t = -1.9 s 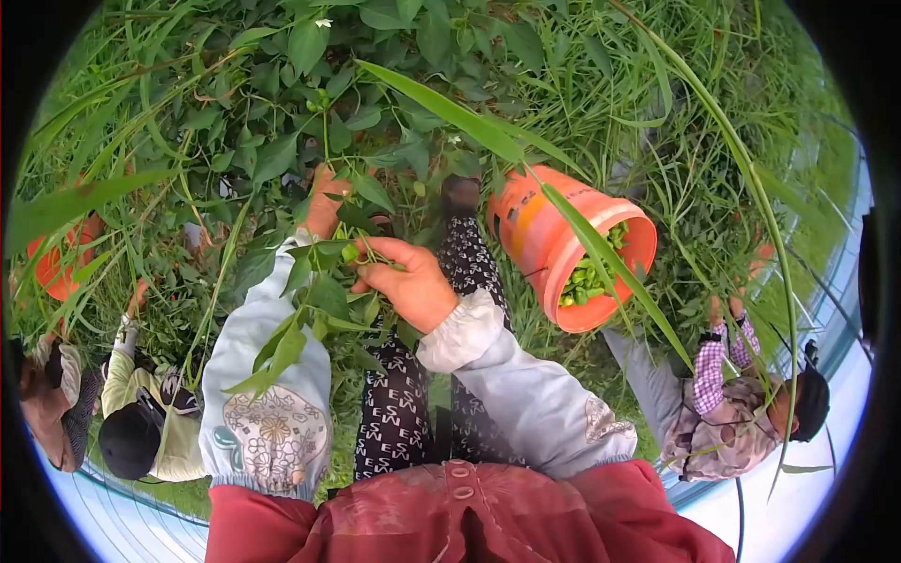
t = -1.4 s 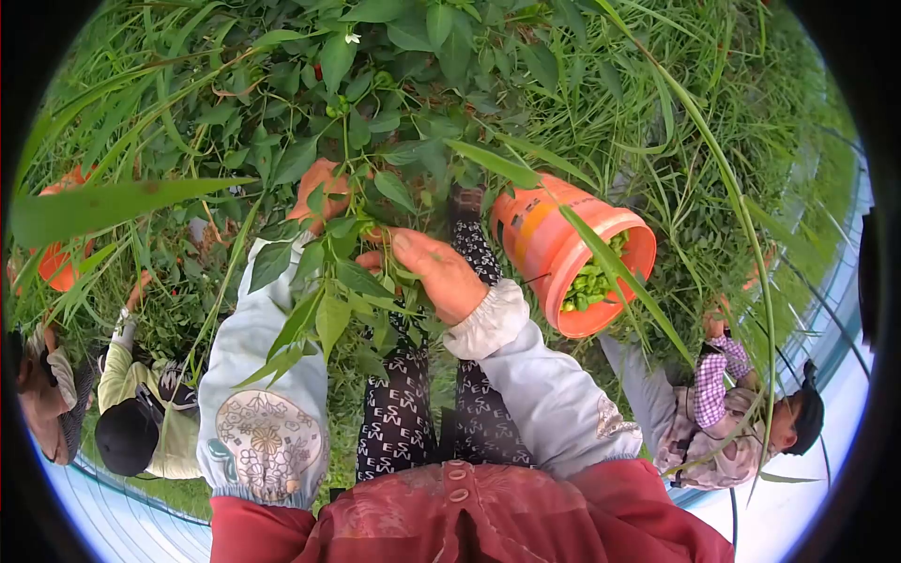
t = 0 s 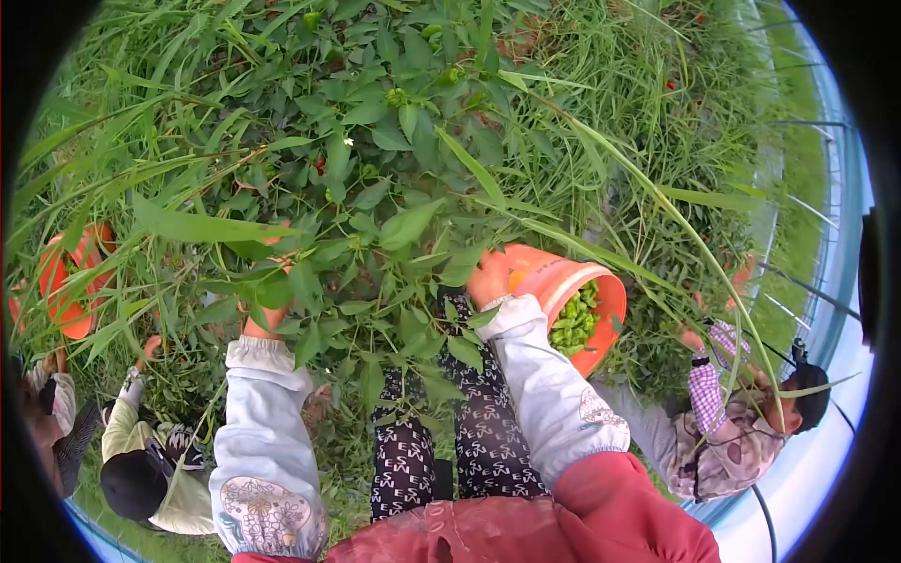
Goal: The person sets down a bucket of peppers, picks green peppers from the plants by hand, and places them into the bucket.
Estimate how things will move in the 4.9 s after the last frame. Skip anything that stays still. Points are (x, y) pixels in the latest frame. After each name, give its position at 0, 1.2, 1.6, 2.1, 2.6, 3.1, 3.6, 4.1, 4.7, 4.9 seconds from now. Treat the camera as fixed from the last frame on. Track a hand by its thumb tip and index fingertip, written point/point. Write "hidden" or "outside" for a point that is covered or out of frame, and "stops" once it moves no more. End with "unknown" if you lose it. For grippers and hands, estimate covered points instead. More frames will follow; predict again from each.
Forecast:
green pepper: hidden (449, 288) (432, 203) (398, 200) (374, 198) (403, 207) (437, 218) (476, 232) hidden hidden
handful of green peppers: hidden hidden hidden hidden hidden hidden (354, 314) (454, 397) (591, 336) hidden
left hand: (301, 255)/(299, 240) (380, 297)/(391, 272) (366, 273)/(358, 235) (302, 245)/(286, 219) (342, 260)/(350, 225) (374, 267)/(374, 249) (381, 283)/(386, 273) (452, 379)/(461, 378) (596, 351)/(589, 325) (598, 308)/(596, 287)
right hand: (459, 257)/(460, 248) (438, 299)/(440, 290) (413, 214)/(404, 193) (362, 195)/(348, 176) (373, 210)/(365, 190) (387, 229)/(381, 211) (405, 214)/(396, 207) (461, 242)/(453, 234) (608, 325)/(602, 317) (598, 322)/(598, 317)

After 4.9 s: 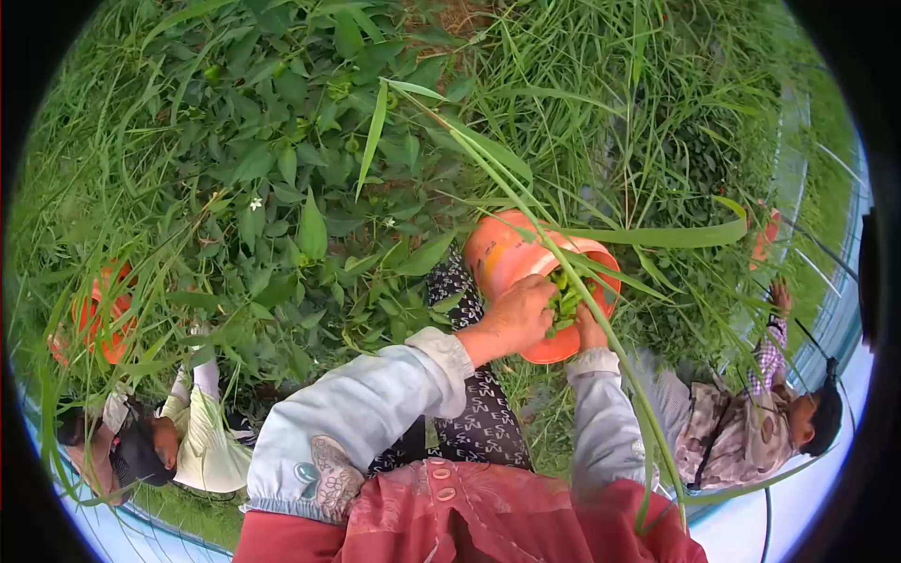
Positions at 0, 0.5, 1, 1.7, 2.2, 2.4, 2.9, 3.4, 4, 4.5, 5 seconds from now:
small green pepper: hidden hidden (367, 229) (353, 274) hidden hidden hidden hidden hidden hidden hidden
left hand: (545, 310)/(548, 284) (262, 166)/(258, 123) (286, 267)/(275, 239) (300, 291)/(288, 266) (302, 296)/(291, 272) (301, 295)/(292, 272) (303, 295)/(293, 273) (296, 299)/(290, 279) (276, 288)/(262, 268) stops
right hand: (577, 303)/(581, 294) (351, 209)/(332, 189) (396, 189)/(390, 186) (353, 286)/(337, 256) (363, 267)/(358, 254) (361, 287)/(372, 279) (346, 304)/(351, 305) (351, 348)/(358, 354) (354, 251)/(356, 233) (369, 267)/(378, 247) (344, 262)/(343, 244)

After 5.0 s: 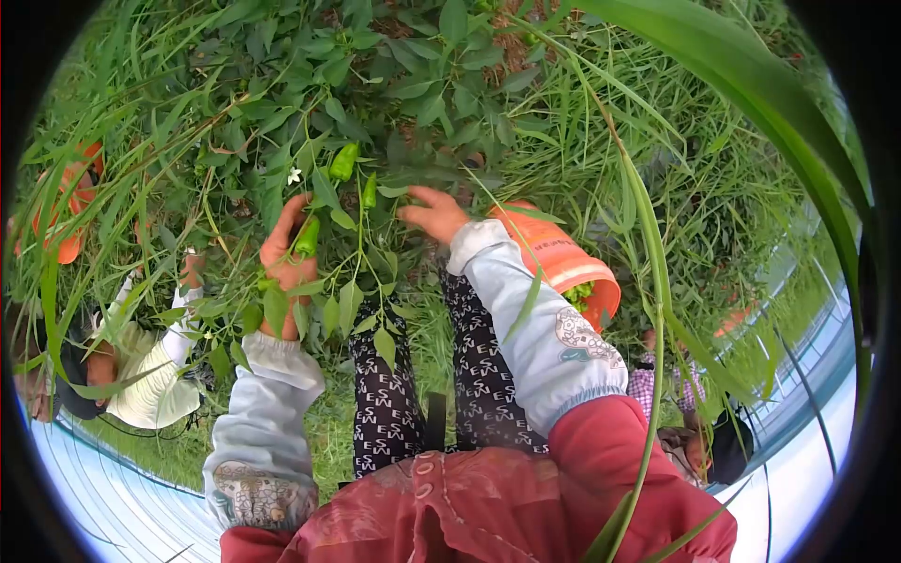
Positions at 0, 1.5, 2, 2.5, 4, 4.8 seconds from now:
green pepper: (307, 236) hidden hidden (337, 243) hidden hidden
left hand: (308, 226)/(298, 197) (362, 260)/(366, 241) (374, 215)/(381, 209) (351, 243)/(348, 228) (396, 283)/(392, 268) (392, 236)/(406, 210)
right hand: (399, 214)/(397, 191) (474, 268)/(471, 254) (412, 239)/(414, 235) (405, 245)/(402, 234) (390, 242)/(403, 231) (382, 255)/(388, 246)

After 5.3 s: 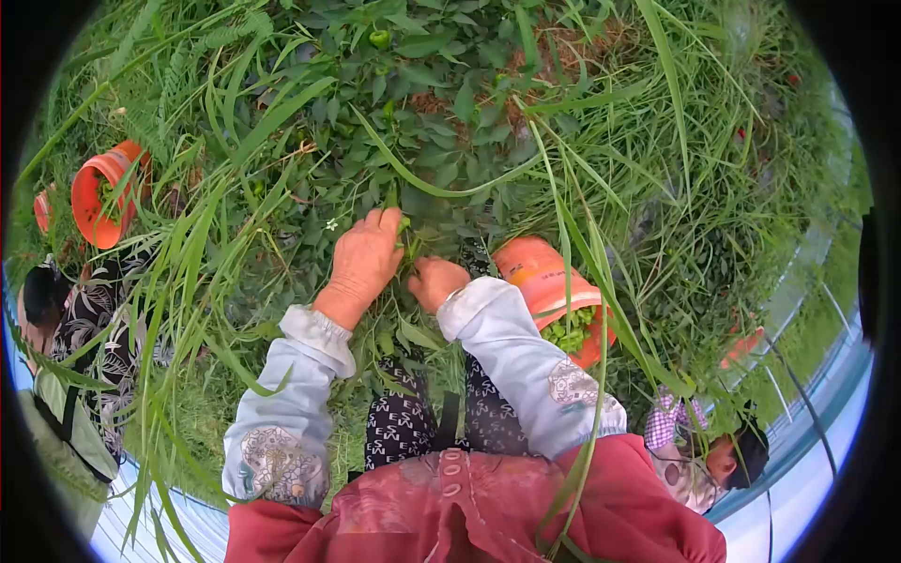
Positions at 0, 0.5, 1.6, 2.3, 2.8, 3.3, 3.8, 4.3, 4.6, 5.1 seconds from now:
left hand: (398, 244)/(394, 218) (379, 223)/(375, 213) (390, 198)/(384, 194) (590, 387)/(602, 364) (442, 205)/(473, 170) (315, 180)/(328, 138) (379, 230)/(381, 198) (420, 185)/(426, 187) (403, 177)/(391, 171) (447, 158)/(434, 142)
right hand: (412, 282)/(420, 269) (417, 271)/(426, 261) (417, 260)/(420, 251) (583, 353)/(581, 344) (579, 331)/(579, 326) (533, 273)/(527, 264) (468, 219)/(464, 209) (443, 202)/(454, 188) (464, 174)/(456, 174) (473, 170)/(463, 173)

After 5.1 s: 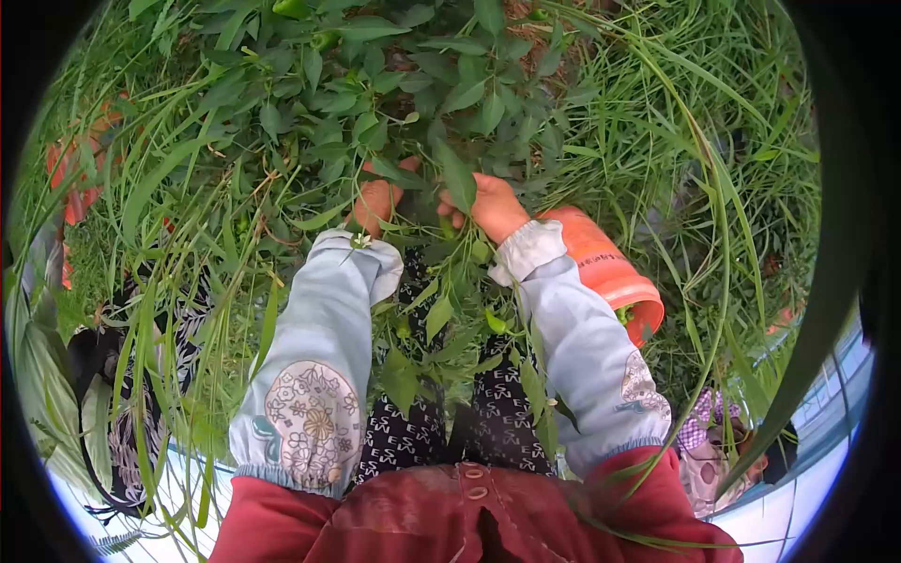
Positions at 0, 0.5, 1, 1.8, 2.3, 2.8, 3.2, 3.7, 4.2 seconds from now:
left hand: (420, 165)/(404, 142) (412, 158)/(399, 142) (390, 170)/(384, 159) (401, 177)/(402, 167) (399, 236)/(402, 232) (343, 178)/(338, 177) (350, 168)/(349, 167) (328, 248)/(332, 247) (315, 316)/(322, 317)
right hand: (445, 187)/(436, 189) (462, 179)/(461, 179) (448, 190)/(450, 191) (454, 198)/(453, 196) (459, 187)/(458, 188) (451, 187)/(456, 173) (440, 200)/(437, 185) (389, 249)/(370, 227) (338, 275)/(322, 254)

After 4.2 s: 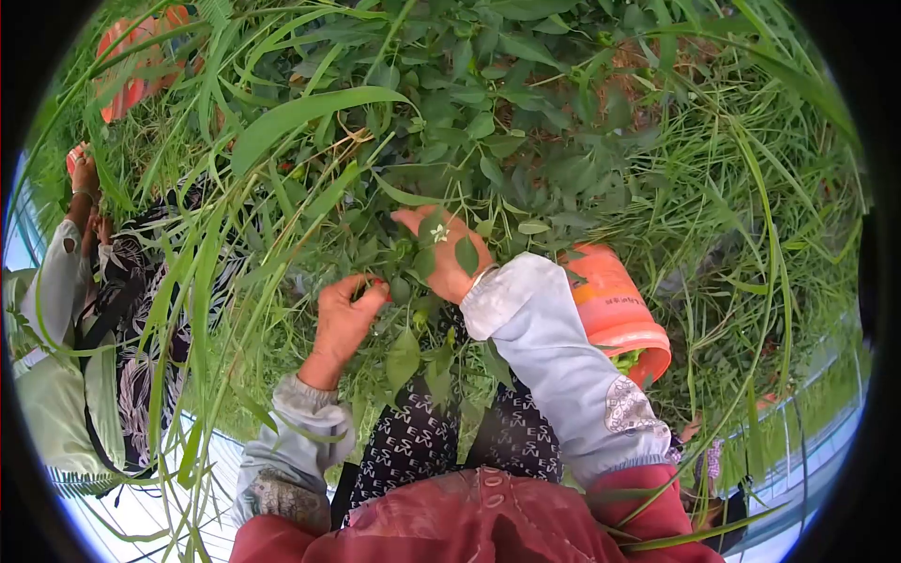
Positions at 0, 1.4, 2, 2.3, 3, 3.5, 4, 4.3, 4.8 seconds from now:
handful of green and red peppers: hidden (462, 266) (450, 281) (448, 285) (448, 276) (449, 276) (443, 276) (436, 278) (432, 276)
small green pepper: hidden hidden hidden hidden (399, 257) (431, 265) (425, 265) (418, 269) hidden
left hand: (383, 288)/(385, 291) (463, 284)/(456, 244) (373, 196)/(374, 175) (373, 174)/(359, 166) (408, 266)/(392, 245) (359, 247)/(360, 226) (336, 231)/(335, 230) (330, 264)/(332, 244) (428, 285)/(407, 247)
right hand: (422, 253)/(410, 226) (462, 234)/(426, 229) (460, 250)/(437, 241) (468, 252)/(438, 245) (449, 252)/(436, 244) (445, 259)/(436, 250) (438, 262)/(431, 251) (429, 265)/(424, 252) (424, 262)/(419, 246)

